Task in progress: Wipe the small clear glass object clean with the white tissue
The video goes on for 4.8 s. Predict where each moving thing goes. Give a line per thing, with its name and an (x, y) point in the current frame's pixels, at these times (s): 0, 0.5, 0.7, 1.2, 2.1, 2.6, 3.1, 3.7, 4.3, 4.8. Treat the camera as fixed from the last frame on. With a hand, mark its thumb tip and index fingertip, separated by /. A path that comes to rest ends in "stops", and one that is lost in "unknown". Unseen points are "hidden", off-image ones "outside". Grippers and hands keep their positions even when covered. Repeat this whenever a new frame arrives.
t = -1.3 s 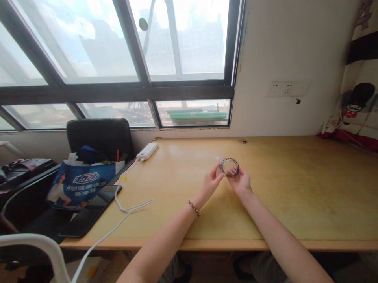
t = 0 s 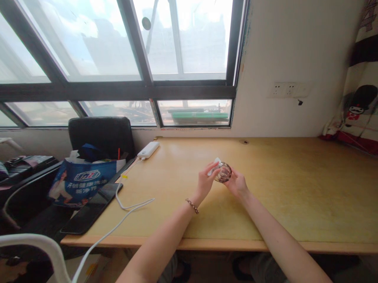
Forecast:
small clear glass ashtray: (223, 172) (231, 168) (233, 168) (235, 165) (221, 172) (230, 169) (235, 166) (221, 175) (219, 174) (228, 169)
white tissue: (216, 165) (223, 162) (221, 164) (224, 163) (217, 161) (220, 157) (228, 162) (218, 158) (219, 160) (222, 155)
left hand: (219, 170)/(219, 163) (227, 180)/(227, 163) (232, 187)/(228, 165) (238, 190)/(229, 167) (218, 168)/(218, 161) (229, 179)/(226, 163) (240, 191)/(234, 170) (232, 182)/(220, 162) (220, 171)/(218, 163) (226, 180)/(226, 164)
right hand: (230, 168)/(226, 166) (237, 167)/(233, 164) (239, 167)/(236, 164) (241, 166)/(236, 162) (228, 167)/(220, 166) (234, 167)/(229, 164) (239, 166)/(233, 164) (223, 172)/(218, 169) (225, 170)/(216, 173) (231, 167)/(222, 165)

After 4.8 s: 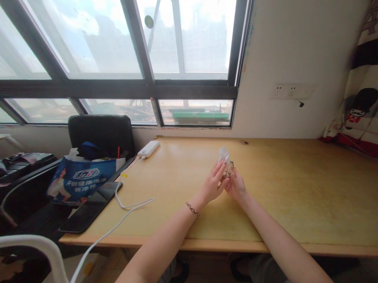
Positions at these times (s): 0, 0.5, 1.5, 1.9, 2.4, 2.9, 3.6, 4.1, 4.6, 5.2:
small clear glass ashtray: (229, 169) (230, 169) (222, 173) (230, 167) (232, 165) (217, 171) (231, 165) (230, 166) (227, 166) (223, 164)
white tissue: (224, 155) (224, 156) (220, 159) (224, 156) (222, 157) (215, 162) (223, 162) (221, 161) (219, 163) (218, 175)
left hand: (227, 180)/(228, 165) (232, 185)/(231, 166) (225, 176)/(220, 163) (226, 179)/(227, 165) (229, 179)/(227, 164) (213, 164)/(216, 161) (230, 180)/(224, 163) (231, 181)/(223, 163) (215, 165)/(222, 161) (216, 165)/(223, 165)
right hand: (232, 167)/(223, 165) (233, 166)/(226, 163) (227, 169)/(220, 169) (233, 167)/(228, 164) (236, 166)/(230, 164) (219, 175)/(219, 175) (239, 166)/(230, 164) (237, 166)/(228, 164) (237, 166)/(234, 159) (223, 175)/(223, 163)

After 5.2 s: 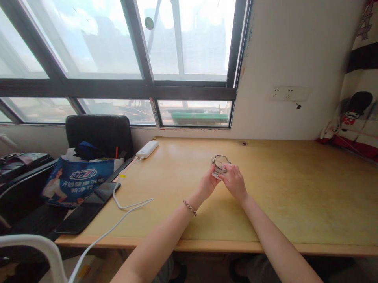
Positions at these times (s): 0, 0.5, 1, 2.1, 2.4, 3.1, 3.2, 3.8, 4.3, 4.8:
small clear glass ashtray: (221, 164) (222, 165) (221, 167) (266, 157) stops
white tissue: (216, 175) (218, 177) (217, 178) (226, 177) (225, 177) (223, 173) (223, 174) (225, 173) stops
left hand: (214, 166)/(221, 166) (217, 169)/(219, 170) (217, 171)/(220, 170) (222, 178)/(222, 171) (221, 178)/(222, 172) (220, 176)/(220, 169) (219, 177)/(221, 170) (217, 170)/(220, 173) (223, 177)/(223, 177) (220, 178)/(222, 176)
right hand: (221, 175)/(221, 164) (222, 174)/(220, 171) (220, 177)/(219, 174) (264, 161)/(266, 163) (264, 161)/(266, 162) (234, 165)/(229, 168) (229, 169)/(226, 171) (235, 170)/(234, 171) (236, 169)/(234, 170) (238, 168)/(239, 169)

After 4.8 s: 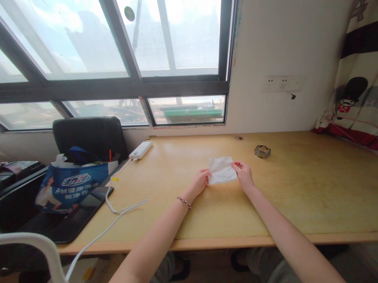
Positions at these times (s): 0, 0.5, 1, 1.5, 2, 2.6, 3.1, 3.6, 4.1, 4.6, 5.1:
white tissue: (222, 170) (222, 171) (222, 171) (219, 171) (220, 173) (220, 171) (222, 172) (220, 178) (219, 171) (217, 172) (219, 174)
left hand: (214, 175)/(216, 172) (215, 172)/(217, 174) (214, 172)/(218, 170) (215, 172)/(216, 172) (209, 174)/(211, 172) (207, 173)/(209, 172) (210, 177)/(213, 176) (211, 169)/(216, 174) (215, 170)/(220, 173) stops
right hand: (232, 163)/(233, 164) (232, 164)/(233, 164) (232, 164)/(233, 164) (226, 170)/(224, 171) (231, 172)/(229, 171) (231, 172)/(227, 171) (231, 166)/(228, 169) (226, 171)/(224, 167) (228, 166)/(225, 158) (226, 171)/(215, 168) (223, 172)/(213, 171)

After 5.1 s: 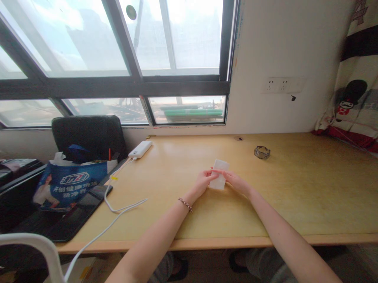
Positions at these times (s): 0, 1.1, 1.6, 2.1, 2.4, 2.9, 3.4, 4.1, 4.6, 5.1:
white tissue: (219, 175) (221, 183) (223, 181) (225, 169) (225, 171) (218, 181) (223, 173) (219, 165) (217, 165) (214, 165)
left hand: (219, 175)/(221, 174) (220, 179)/(226, 176) (222, 179)/(227, 181) (221, 179)/(226, 185) (210, 167)/(212, 174) (216, 170)/(225, 179) (217, 172)/(225, 182) (207, 166)/(209, 170) (213, 168)/(214, 165) (212, 170)/(213, 168)
right hand: (223, 172)/(213, 171) (229, 165)/(217, 170) (229, 164)/(218, 166) (236, 159)/(229, 155) (238, 158)/(226, 158) (229, 164)/(216, 167) (237, 159)/(223, 161) (235, 161)/(228, 157) (234, 162)/(226, 157) (232, 163)/(225, 159)

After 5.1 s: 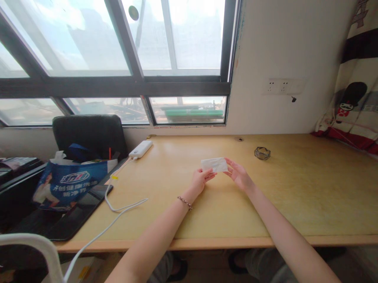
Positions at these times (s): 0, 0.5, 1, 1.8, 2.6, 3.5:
white tissue: (214, 165) (215, 166) (219, 166) (222, 171) (222, 172) (275, 182)
left hand: (212, 170)/(213, 168) (212, 169)/(213, 168) (209, 168)/(211, 168) (222, 185)/(225, 179) (220, 184)/(223, 182) (220, 182)/(223, 174)
right hand: (232, 164)/(226, 159) (230, 165)/(224, 165) (229, 169)/(227, 167) (230, 171)/(229, 169) (218, 180)/(217, 181) (280, 190)/(274, 187)

